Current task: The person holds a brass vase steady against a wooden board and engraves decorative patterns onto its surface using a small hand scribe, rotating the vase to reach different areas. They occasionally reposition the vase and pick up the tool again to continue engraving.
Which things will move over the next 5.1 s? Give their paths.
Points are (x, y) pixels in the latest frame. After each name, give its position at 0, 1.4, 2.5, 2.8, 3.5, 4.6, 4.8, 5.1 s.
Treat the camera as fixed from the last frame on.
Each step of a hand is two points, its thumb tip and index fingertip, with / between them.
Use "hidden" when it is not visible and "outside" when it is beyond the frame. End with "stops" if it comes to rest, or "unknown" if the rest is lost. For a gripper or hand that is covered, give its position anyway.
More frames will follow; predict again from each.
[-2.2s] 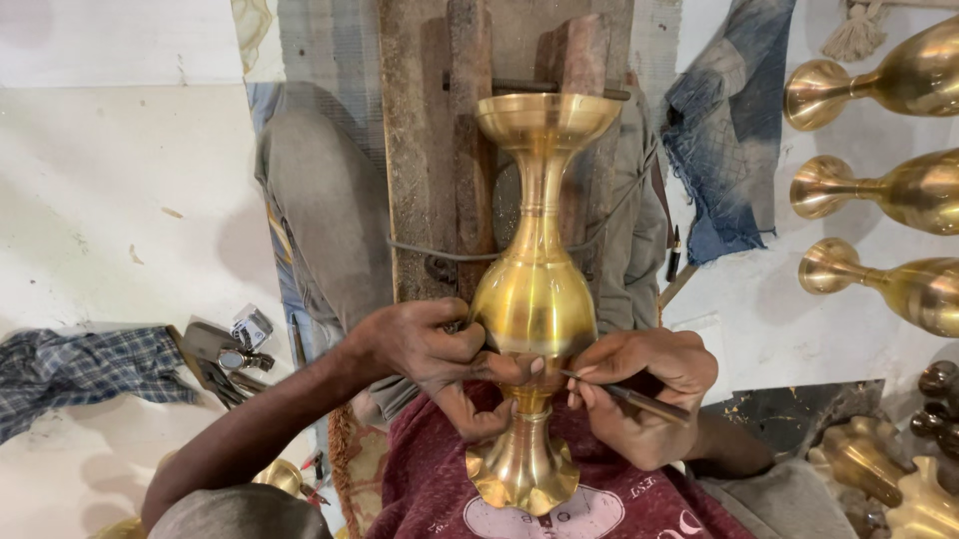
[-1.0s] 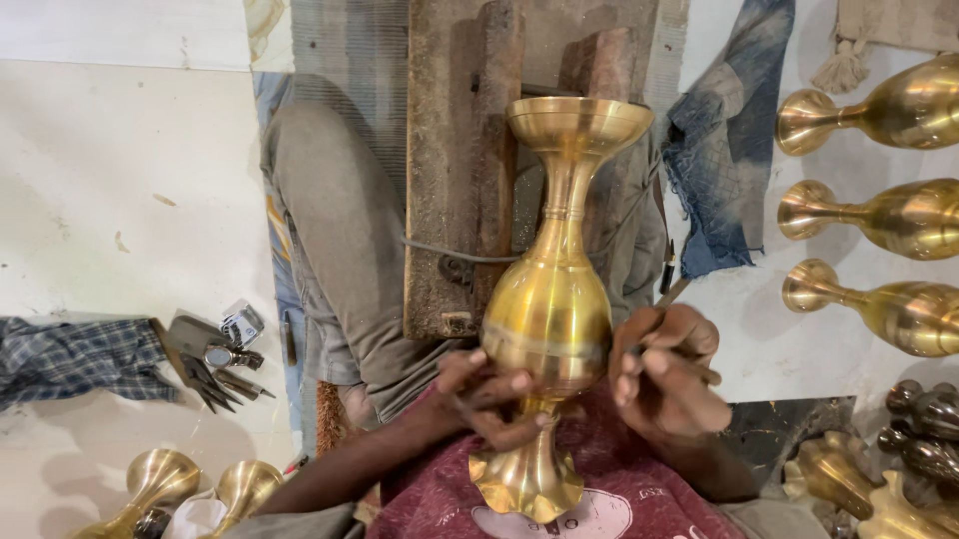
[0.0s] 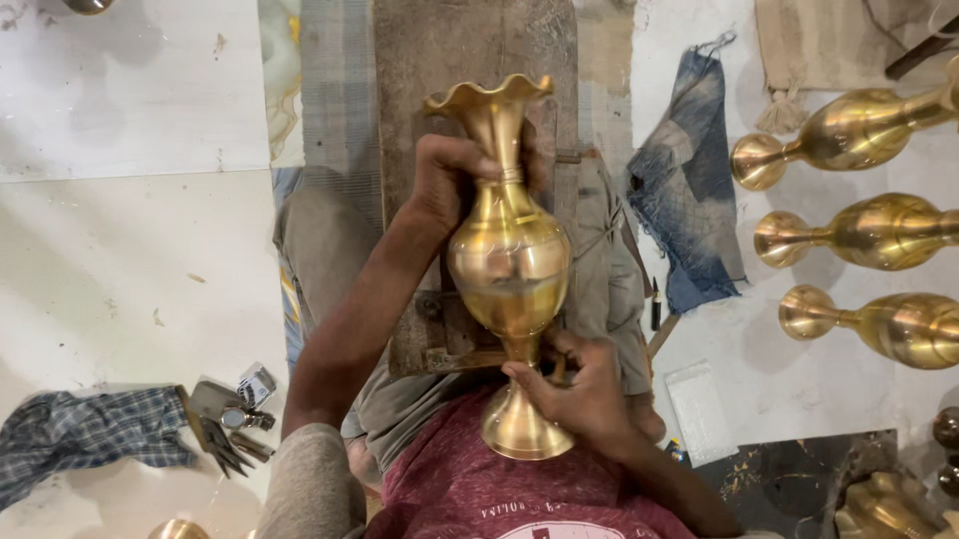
brass vase with fluted rim: (509, 266) (505, 251) (499, 252) (499, 250) (499, 248) (504, 248) (505, 251) (520, 262)
small hand scribe: (559, 367) (593, 286) (584, 280) (577, 284) (576, 308) (579, 325) (586, 272) (590, 300)
left hand: (486, 169)/(534, 142) (529, 161)/(528, 128) (527, 159)/(526, 129) (524, 158)/(525, 126) (524, 159)/(525, 125) (527, 164)/(524, 141) (525, 174)/(515, 134) (538, 172)/(527, 140)
right hand: (511, 371)/(518, 355) (568, 272)/(570, 261) (535, 246)/(556, 267) (532, 251)/(559, 270) (532, 277)/(548, 282) (552, 324)/(543, 306) (604, 272)/(602, 238) (575, 294)/(582, 250)

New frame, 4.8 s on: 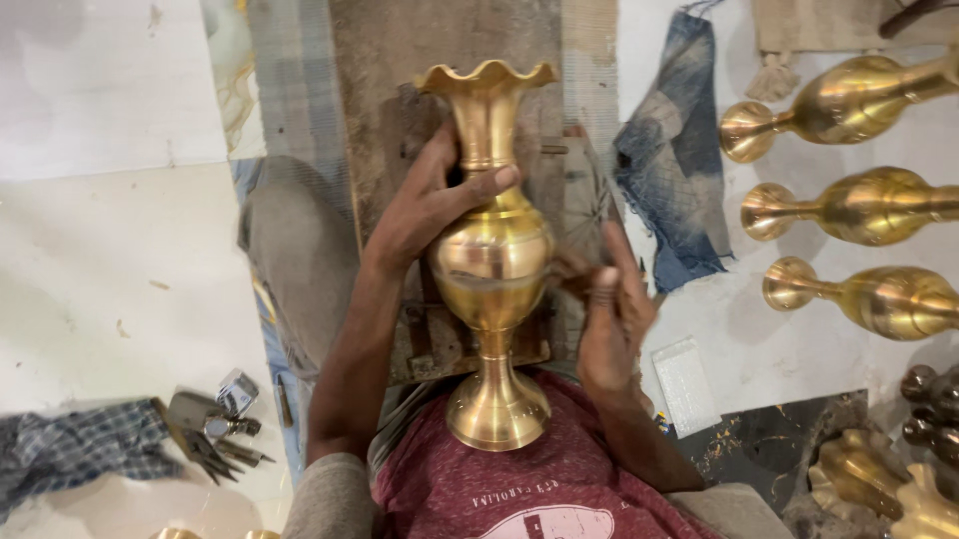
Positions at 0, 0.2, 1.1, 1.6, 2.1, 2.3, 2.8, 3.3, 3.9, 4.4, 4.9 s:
brass vase with fluted rim: (491, 264) (495, 275) (835, 338) (824, 322) (815, 308) (812, 302) (796, 295) (810, 302) stops
brass vase with fluted rim: outside outside outside outside outside outside outside (105, 537) (226, 272) (486, 219) (485, 237)
small hand scribe: (577, 274) (583, 306) hidden hidden hidden hidden hidden hidden (597, 342) (613, 328) (596, 297)
left hand: (509, 178)/(494, 126) (524, 179)/(509, 137) (723, 337)/(778, 294) (185, 277)/(178, 270) (135, 485)/(126, 496) (157, 522)/outside outside unknown
right hand: (596, 275)/(592, 236) (567, 301)/(572, 251) (884, 347)/(939, 355) unknown

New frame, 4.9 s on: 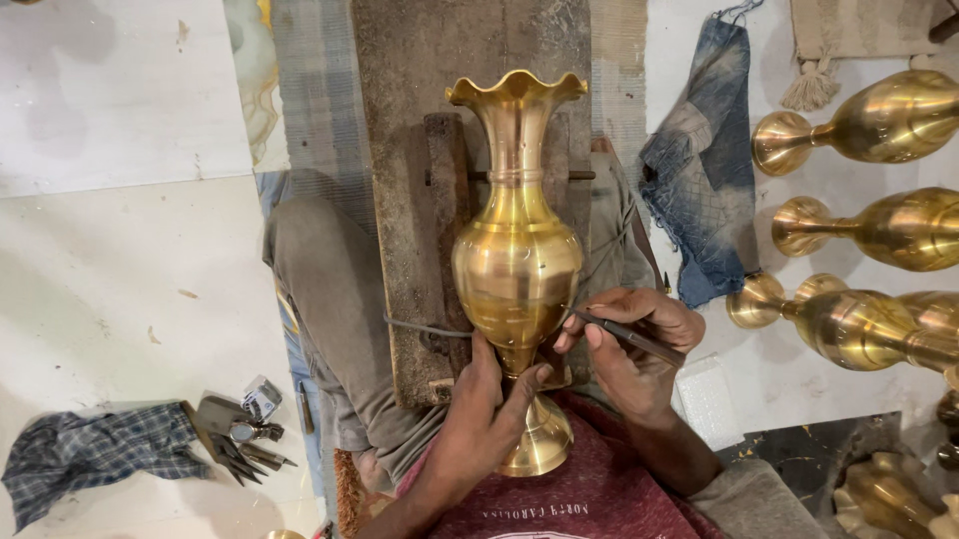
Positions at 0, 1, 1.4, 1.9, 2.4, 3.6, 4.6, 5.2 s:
brass vase with fluted rim: (517, 273) (514, 284) (518, 290) (514, 287) (515, 287) (513, 287) (514, 289) (598, 260)
small hand scribe: (629, 335) (608, 343) (605, 351) (602, 359) (604, 365) (599, 386) (626, 287) (659, 280)
left hand: (540, 369)/(510, 324) (537, 386)/(513, 339) (539, 389)/(517, 350) (536, 390)/(504, 336) (536, 390)/(505, 337) (535, 393)/(494, 328) (545, 379)/(504, 325) (570, 363)/(536, 268)
right hand: (591, 322)/(595, 319) (551, 310)/(577, 318) (549, 312)/(562, 318) (560, 323)/(574, 332) (547, 328)/(574, 341) (540, 351)/(577, 362) (629, 295)/(628, 281) (686, 338)/(669, 243)

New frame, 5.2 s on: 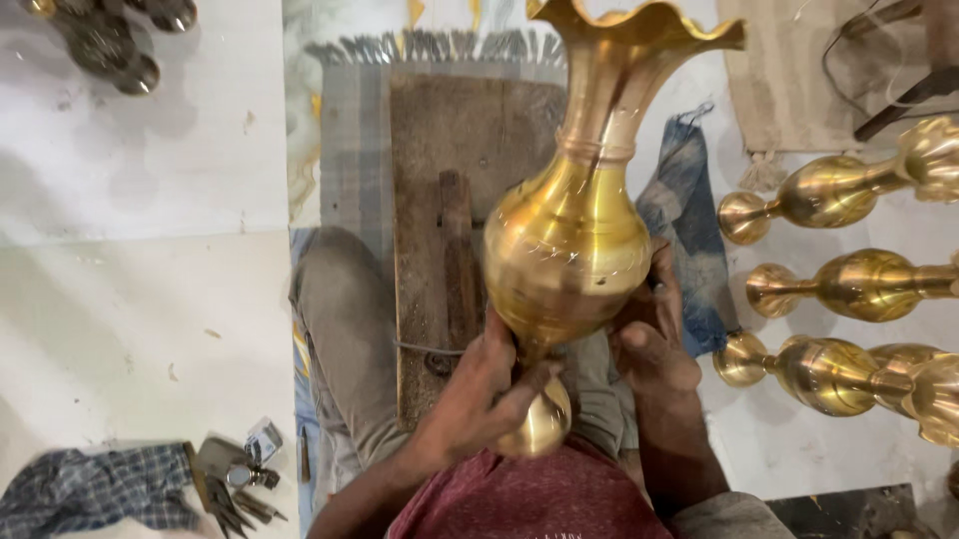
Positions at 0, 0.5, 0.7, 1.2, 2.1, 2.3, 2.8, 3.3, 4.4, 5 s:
brass vase with fluted rim: (566, 255) (564, 255) (569, 252) (567, 254) (564, 270) (594, 230) (570, 176) (565, 166) (566, 286) (510, 370)
small hand scribe: (626, 295) (652, 273) (665, 262) (656, 252) (668, 201) hidden hidden hidden (672, 239) (587, 410)
left hand: (555, 363)/(526, 289) (544, 343)/(459, 177) (558, 337)/(448, 149) (560, 340)/(501, 112) (531, 344)/(547, 246) (536, 315)/(506, 143) (532, 272)/(471, 94) (542, 252)/(475, 70) (537, 332)/(552, 292) (504, 446)/(492, 454)
right hand: (642, 325)/(629, 260) (599, 341)/(653, 225) (593, 332)/(651, 231) (581, 332)/(631, 214) (587, 285)/(625, 254) (574, 269)/(596, 217) (570, 271)/(554, 196) (562, 260)/(555, 149) (570, 364)/(609, 298) (541, 446)/(526, 413)

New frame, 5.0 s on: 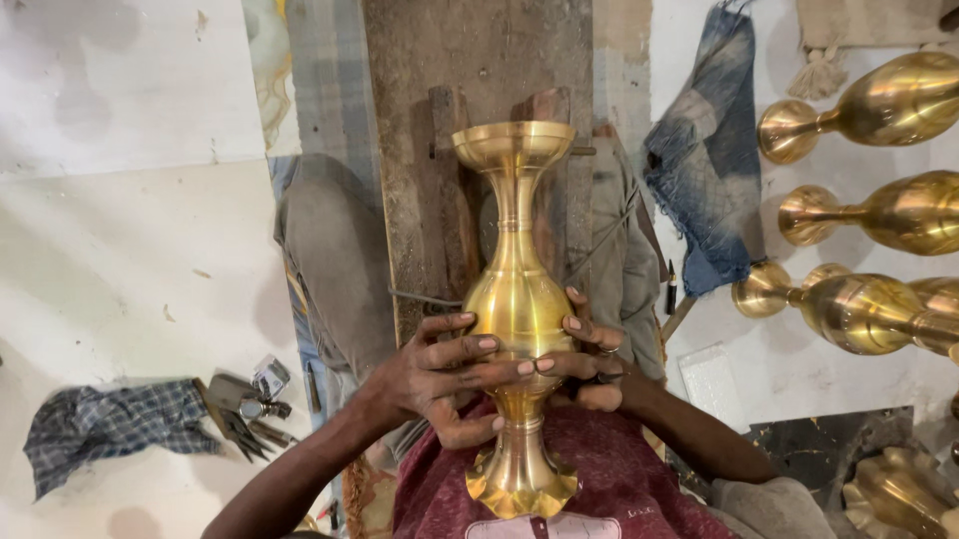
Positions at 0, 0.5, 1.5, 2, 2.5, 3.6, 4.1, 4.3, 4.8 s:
brass vase with fluted rim: (518, 317) (522, 333) (523, 327) (525, 327) (525, 327) (392, 273) (526, 290) (516, 274) (517, 260)
small hand scribe: (602, 359) (651, 343) (621, 401) (607, 412) (607, 416) (707, 398) (586, 385) (556, 380) (619, 403)
left hand: (512, 396)/(500, 411) (517, 405)/(499, 414) (516, 404)/(498, 418) (515, 406)/(496, 420) (525, 412)/(503, 418) (343, 352)/(314, 365) (502, 206)/(535, 183) (532, 174)/(550, 165) (537, 156)/(542, 138)
right hand: (551, 394)/(536, 363) (663, 413)/(642, 380) (574, 384)/(587, 386) (562, 393)/(579, 391) (561, 385)/(583, 395) (685, 316)/(679, 281) (531, 397)/(543, 359) (512, 387)/(525, 377) (596, 384)/(560, 369)

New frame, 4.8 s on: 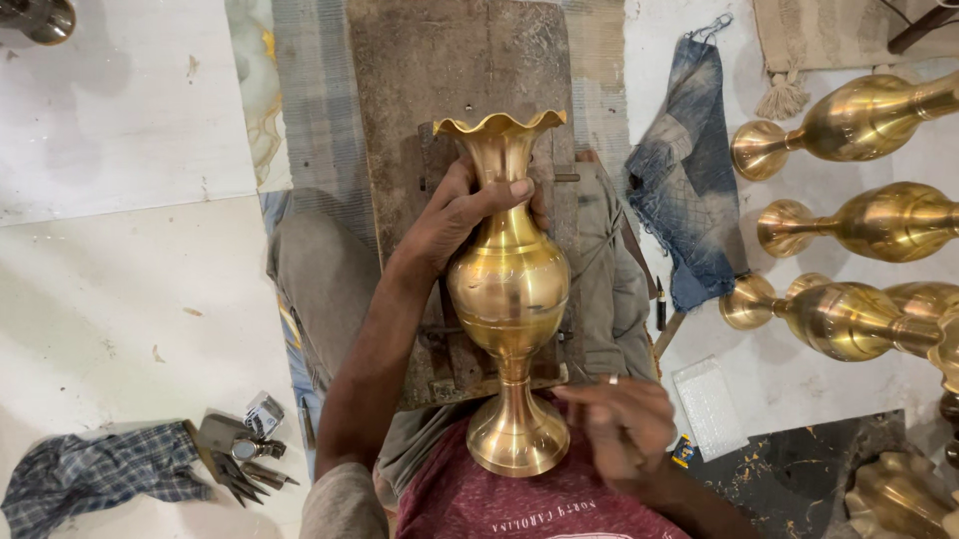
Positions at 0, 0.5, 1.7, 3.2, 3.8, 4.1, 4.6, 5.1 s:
small hand scribe: (617, 424) (611, 338) (596, 315) (593, 362) (592, 379) (589, 382) (588, 393) (614, 321)
right hand: (594, 406)/(558, 392) (578, 318)/(580, 313) (540, 292)/(574, 303) (540, 329)/(569, 338) (543, 341)/(565, 353) (540, 351)/(567, 360) (546, 364)/(565, 361) (603, 305)/(577, 280)

